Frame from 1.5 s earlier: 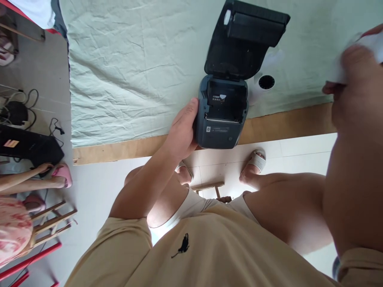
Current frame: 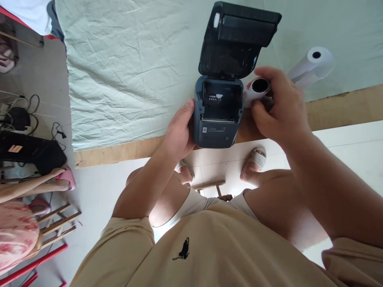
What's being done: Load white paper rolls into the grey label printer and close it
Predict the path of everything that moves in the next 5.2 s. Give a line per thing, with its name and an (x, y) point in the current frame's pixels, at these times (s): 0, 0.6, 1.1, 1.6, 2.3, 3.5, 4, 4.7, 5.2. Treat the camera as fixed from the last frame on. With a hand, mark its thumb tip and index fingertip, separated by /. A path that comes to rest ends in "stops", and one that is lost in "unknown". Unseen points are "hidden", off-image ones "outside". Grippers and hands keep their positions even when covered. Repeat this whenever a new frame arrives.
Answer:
white paper roll with wide black core: (254, 91) (262, 86) (226, 102) (222, 113) (222, 134) (222, 132) (224, 132) (219, 121) (224, 107)
left hand: (188, 91)/(206, 103) (186, 87)/(210, 102) (204, 102)/(214, 106) (226, 117)/(212, 107) (221, 105)/(213, 107) (214, 104)/(213, 107) (194, 87)/(211, 102) (186, 93)/(202, 109) (194, 90)/(204, 116)
right hand: (251, 106)/(248, 74) (246, 99)/(259, 59) (235, 102)/(230, 104) (248, 125)/(249, 117) (232, 118)/(233, 78) (228, 117)/(226, 80) (227, 117)/(228, 80) (232, 108)/(241, 83) (224, 114)/(223, 102)

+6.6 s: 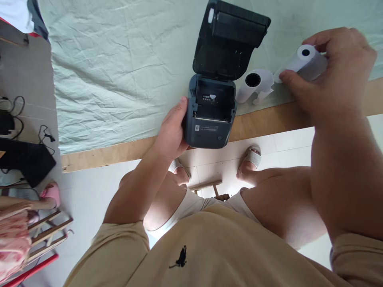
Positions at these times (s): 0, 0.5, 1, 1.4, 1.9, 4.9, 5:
white paper roll with narrow core: (294, 64) (290, 65) (281, 72) (218, 101) (210, 112) (305, 59) (296, 67)
left hand: (179, 91)/(199, 99) (179, 88)/(199, 99) (182, 84)/(206, 104) (186, 88)/(202, 109) (212, 98)/(201, 102) (174, 81)/(206, 100) (174, 81)/(204, 99)
right hand: (275, 84)/(291, 49) (276, 84)/(281, 49) (283, 82)/(294, 4) (222, 95)/(220, 103) (225, 124)/(228, 123) (278, 80)/(299, 48) (276, 85)/(292, 46)

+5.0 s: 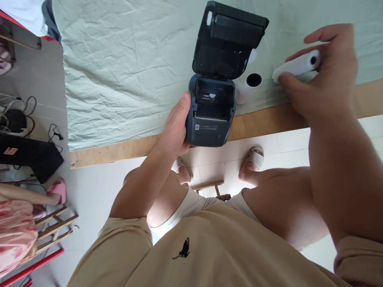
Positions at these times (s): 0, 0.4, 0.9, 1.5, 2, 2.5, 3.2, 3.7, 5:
white paper roll with wide black core: (248, 87) (248, 87) (253, 92) (251, 91) (252, 93) (221, 95) (210, 111) (213, 112) (213, 126)
white paper roll with narrow core: (297, 66) (288, 65) stops
left hand: (178, 80)/(206, 98) (180, 80)/(210, 96) (179, 80)/(208, 102) (177, 79)/(208, 98) (179, 79)/(209, 96) (199, 94)/(207, 104) (209, 106)/(204, 107) (212, 116)/(203, 104) (183, 90)/(198, 105)
right hand: (278, 85)/(295, 46) (277, 82)/(291, 46) (243, 103)/(247, 80) (242, 106)/(242, 80) (241, 105)/(240, 71) (209, 98)/(208, 94) (210, 137)/(206, 126) (249, 97)/(265, 31) (217, 121)/(219, 82)

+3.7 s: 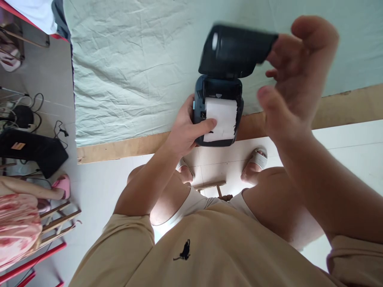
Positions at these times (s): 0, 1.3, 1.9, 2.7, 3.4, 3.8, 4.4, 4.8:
white paper roll with wide black core: (221, 111) (219, 126) (221, 106) (306, 57) (259, 87) stops
white paper roll with narrow core: (302, 64) (302, 64) (302, 64) (302, 64) (302, 64) (309, 56) (301, 56) (298, 52)
left hand: (221, 114)/(211, 102) (191, 89)/(206, 104) (190, 83)/(205, 106) (196, 88)/(207, 103) (196, 94)/(208, 103) stops
right hand: (260, 96)/(280, 30) (224, 120)/(228, 81) (257, 73)/(268, 79) (278, 61)/(285, 58) (252, 103)/(255, 70) (291, 78)/(313, 41) (310, 55)/(326, 34) (291, 66)/(300, 47)

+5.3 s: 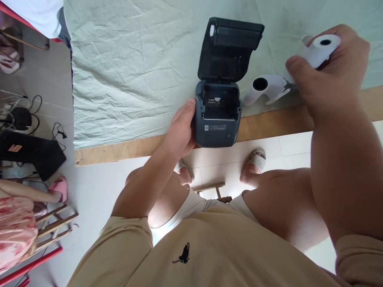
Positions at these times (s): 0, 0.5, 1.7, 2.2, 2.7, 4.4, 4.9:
white paper roll with narrow core: (312, 55) (296, 63) hidden (220, 106) (220, 114) (214, 131) (221, 108)
left hand: (191, 93)/(205, 107) (192, 95)/(204, 107) (201, 91)/(212, 102) (205, 100)/(211, 105) (221, 124)/(209, 103) (183, 90)/(205, 104) (186, 89)/(205, 112)
right hand: (282, 71)/(304, 55) (280, 80)/(289, 36) unknown

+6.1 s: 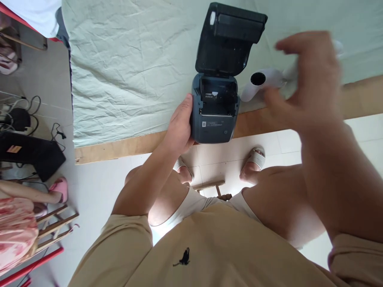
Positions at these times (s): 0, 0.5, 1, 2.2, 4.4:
white paper roll with wide black core: (253, 86) (259, 81) (238, 83) (217, 108) (314, 47)
left hand: (183, 85)/(203, 102) (180, 84)/(205, 102) (187, 85)/(208, 100) (219, 109)/(206, 102) (191, 89)/(206, 104)
right hand: (262, 96)/(269, 49) (254, 97)/(252, 63) (235, 99)/(238, 75) (254, 86)/(264, 45) (311, 22)/(299, 30)

